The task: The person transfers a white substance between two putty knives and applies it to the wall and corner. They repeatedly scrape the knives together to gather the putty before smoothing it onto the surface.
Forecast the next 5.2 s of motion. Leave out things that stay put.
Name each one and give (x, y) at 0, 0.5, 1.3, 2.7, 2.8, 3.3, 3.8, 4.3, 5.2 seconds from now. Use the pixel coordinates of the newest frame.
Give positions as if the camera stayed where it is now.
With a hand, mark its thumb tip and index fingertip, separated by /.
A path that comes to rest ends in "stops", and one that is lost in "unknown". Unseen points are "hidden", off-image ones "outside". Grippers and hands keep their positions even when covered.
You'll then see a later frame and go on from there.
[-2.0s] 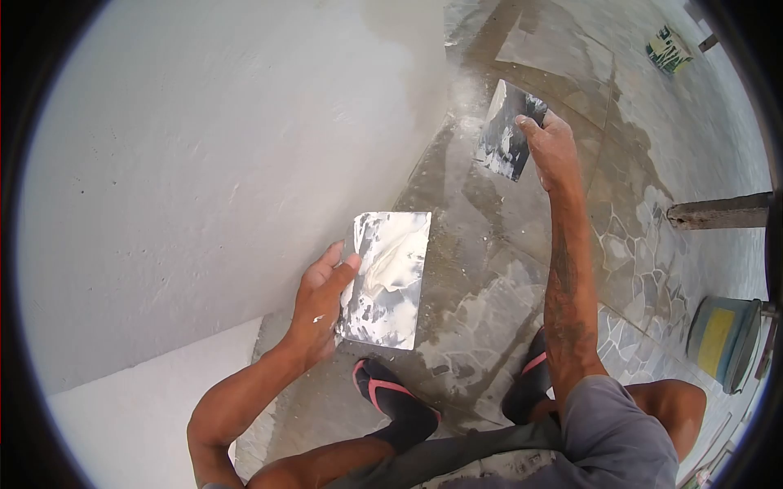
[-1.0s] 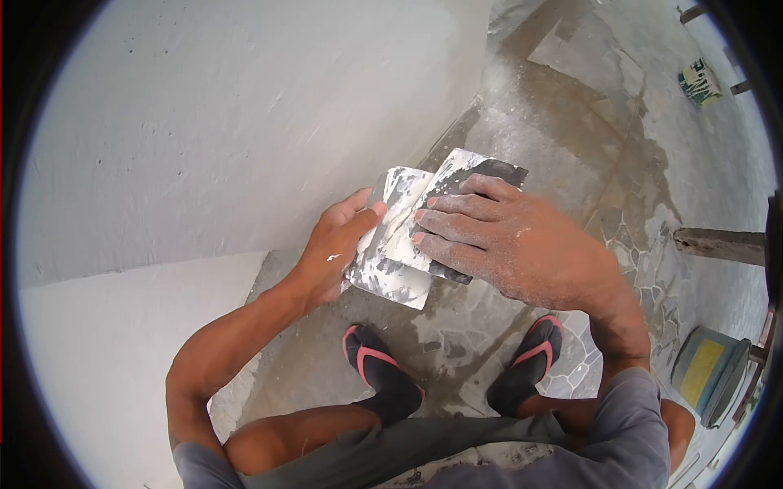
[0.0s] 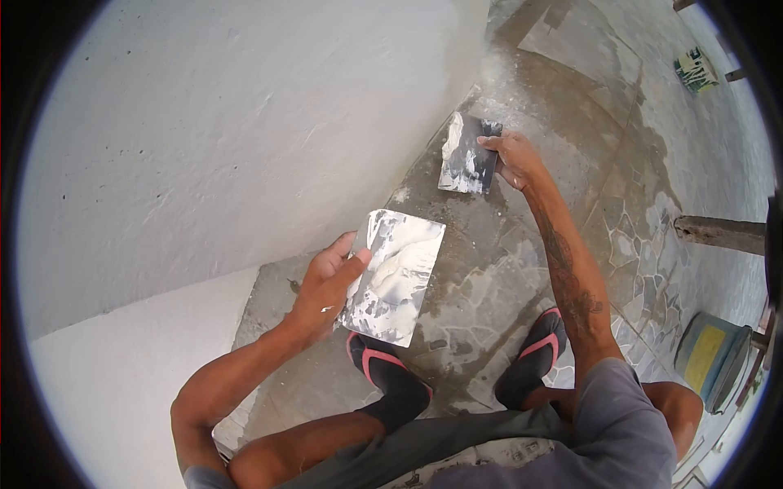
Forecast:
wide silver putty knife: (391, 276) (388, 275) (386, 295) (390, 305) (390, 306) (392, 306) stops
dark steel putty knife: (470, 154) (444, 154) (433, 151) (439, 151) (437, 150) (434, 142) (461, 134) (447, 140) (465, 137)
left hand: (369, 252)/(381, 239) (365, 251)/(379, 237) (364, 273)/(375, 256) (367, 282)/(376, 262) (367, 283)/(375, 264) unknown
right hand: (480, 138)/(477, 138) (455, 142)/(453, 140) (441, 135)/(437, 133) (450, 135)/(448, 139) (445, 134)/(441, 138) (439, 126)/(432, 129) (475, 119)/(468, 120) (457, 123)/(453, 128) (479, 124)/(474, 128)

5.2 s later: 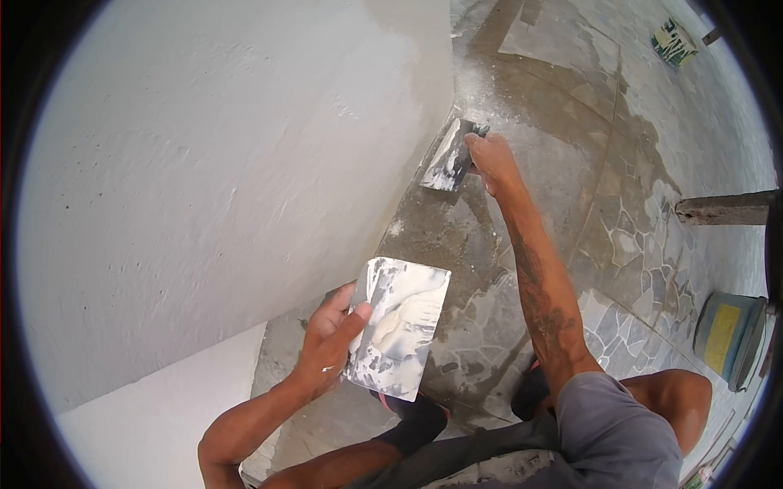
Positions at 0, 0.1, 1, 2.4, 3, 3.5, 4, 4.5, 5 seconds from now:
wide silver putty knife: (396, 326) (398, 328) (392, 334) (388, 345) (386, 343) (393, 345) (386, 344) (395, 347) (398, 350)
dark steel putty knife: (453, 154) (446, 172) (419, 187) (398, 211) (396, 202) (409, 218) (399, 214) (408, 212) (387, 249)
left hand: (369, 308)/(379, 287) (370, 308)/(379, 288) (365, 315)/(375, 293) (360, 327)/(372, 304) (358, 325)/(371, 304) (364, 328)/(379, 305) (357, 327)/(372, 306) (367, 328)/(381, 307) (372, 334)/(384, 311)
right hand: (465, 140)/(461, 144) (458, 156)/(453, 161) (424, 168)/(418, 166) (399, 191)/(394, 188) (405, 182)/(397, 184) (416, 203)/(412, 204) (402, 193)/(396, 191) (419, 194)/(415, 196) (393, 235)/(388, 237)

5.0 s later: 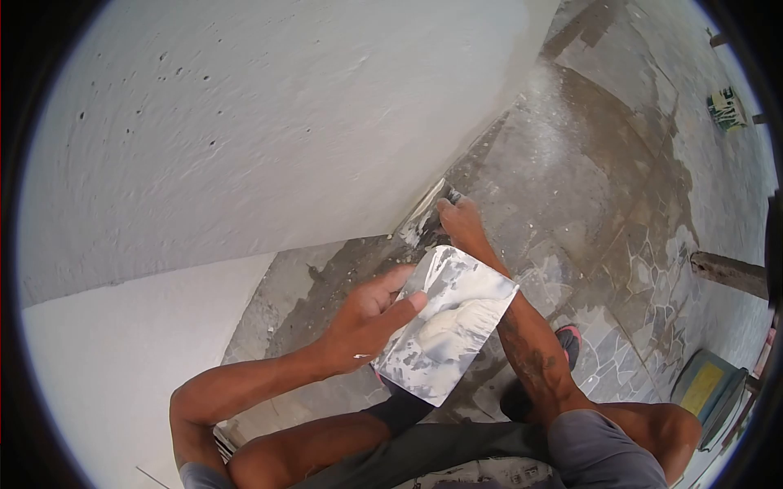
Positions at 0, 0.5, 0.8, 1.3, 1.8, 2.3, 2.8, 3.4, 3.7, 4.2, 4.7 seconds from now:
wide silver putty knife: (443, 323) (433, 329) (435, 331) (439, 295) (438, 293) (449, 294) (447, 300) (430, 298) (431, 304) (434, 325) (453, 359)
dark steel putty knife: (428, 213) (419, 206) (427, 199) (504, 139) (516, 293) (517, 302) (531, 302) (570, 272) (581, 253) (574, 227) (472, 229)
left hand: (423, 300)/(431, 277) (413, 308)/(424, 285) (415, 308)/(425, 284) (413, 267)/(405, 250) (431, 250)/(442, 235) (439, 254)/(450, 243) (431, 266)/(442, 257) (407, 267)/(420, 259) (410, 275)/(419, 265) (417, 296)/(430, 288) (442, 328)/(461, 322)
right hand: (440, 199)/(432, 200) (427, 184)/(417, 183) (442, 174)/(434, 180) (545, 159)/(518, 119) (534, 341)/(494, 309) (524, 350)/(499, 321) (543, 348)/(524, 330) (599, 276)/(576, 269) (599, 260)/(580, 254) (585, 219)/(574, 221) (478, 208)/(470, 205)

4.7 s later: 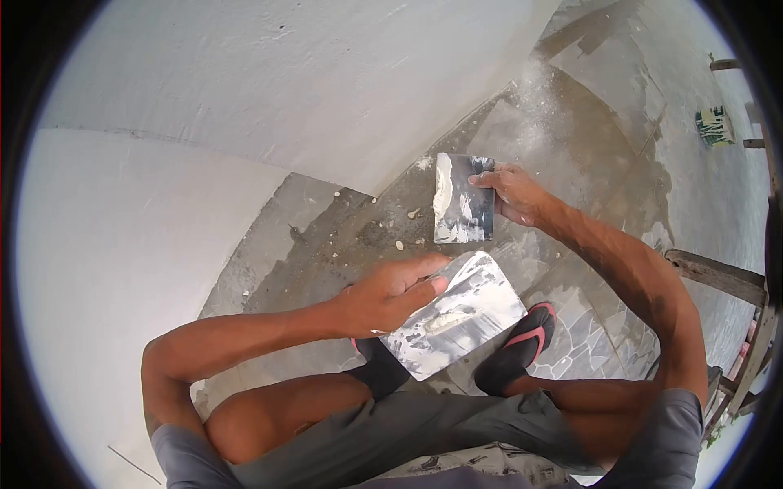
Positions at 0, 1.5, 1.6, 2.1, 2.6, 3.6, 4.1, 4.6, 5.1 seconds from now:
wide silver putty knife: (451, 315) (453, 325) (454, 326) (447, 332) (443, 337) (452, 337) (443, 338) (448, 336) (459, 331)
dark steel putty knife: (464, 198) (401, 201) (400, 200) (394, 196) (389, 192) (410, 195) (399, 194) (400, 180) (438, 179)
left hand: (444, 283)/(457, 280) (448, 293)/(466, 288) (448, 295)/(465, 291) (442, 303)/(460, 295) (440, 308)/(459, 298) (447, 307)/(465, 302) (436, 308)/(455, 303) (442, 307)/(458, 302) (447, 304)/(459, 301)
right hand: (472, 178)/(464, 175) (411, 190)/(410, 188) (408, 189)/(406, 187) (402, 182)/(396, 179) (398, 176)/(389, 172) (423, 184)/(415, 185) (406, 179)/(400, 181) (417, 161)/(408, 158) (452, 165)/(446, 166)

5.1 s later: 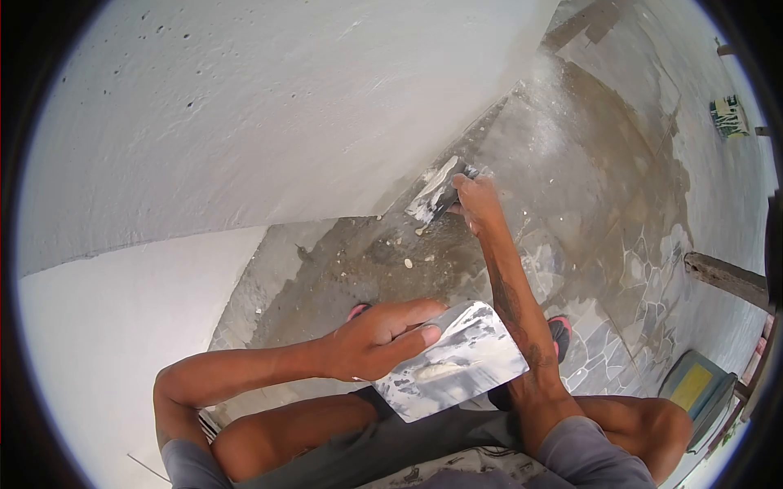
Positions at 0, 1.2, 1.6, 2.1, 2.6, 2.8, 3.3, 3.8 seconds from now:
dark steel putty knife: (440, 193) (467, 162) (462, 161) (455, 154) (494, 138) (489, 137) (486, 125) (499, 103)
left hand: (433, 333)/(451, 328) (427, 332)/(446, 324) (424, 333)/(443, 323) (420, 333)/(441, 322) (430, 327)/(449, 316) (431, 323)/(448, 315) (425, 319)/(444, 312) (419, 322)/(434, 313)
right hand: (453, 178)/(448, 179) (484, 150)/(476, 150) (476, 147)/(468, 147) (469, 130)/(461, 128) (513, 126)/(509, 126) (506, 125)/(503, 127) (500, 108)/(494, 111) (507, 88)/(497, 91)

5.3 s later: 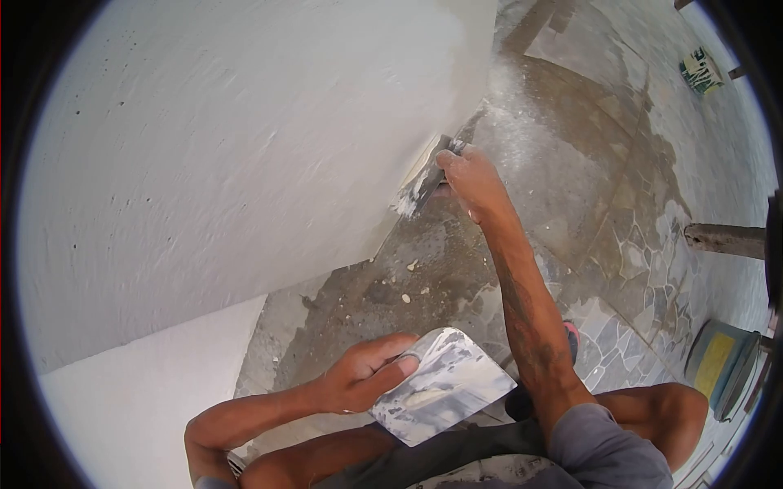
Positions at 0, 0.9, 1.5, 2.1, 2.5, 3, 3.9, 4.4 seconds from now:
wide silver putty knife: (442, 385) (432, 391) (436, 394) (427, 399) (424, 403) (428, 367) (464, 240) (474, 256)
dark steel putty knife: (427, 176) (402, 221) (409, 239) (389, 239) (372, 238) (449, 214) (524, 331) (575, 243)
left hand: (410, 365)/(427, 352) (404, 370)/(424, 360) (412, 373)/(436, 358) (408, 380)/(433, 367) (408, 380)/(433, 369) (405, 340)/(423, 329) (436, 201)/(467, 206) (438, 210)/(456, 204)
right hand: (438, 153)/(429, 156) (403, 200)/(398, 200) (419, 222)/(414, 226) (392, 223)/(387, 221) (377, 219)/(371, 218) (478, 205)/(465, 191) (560, 364)/(501, 351) (591, 280)/(560, 261)

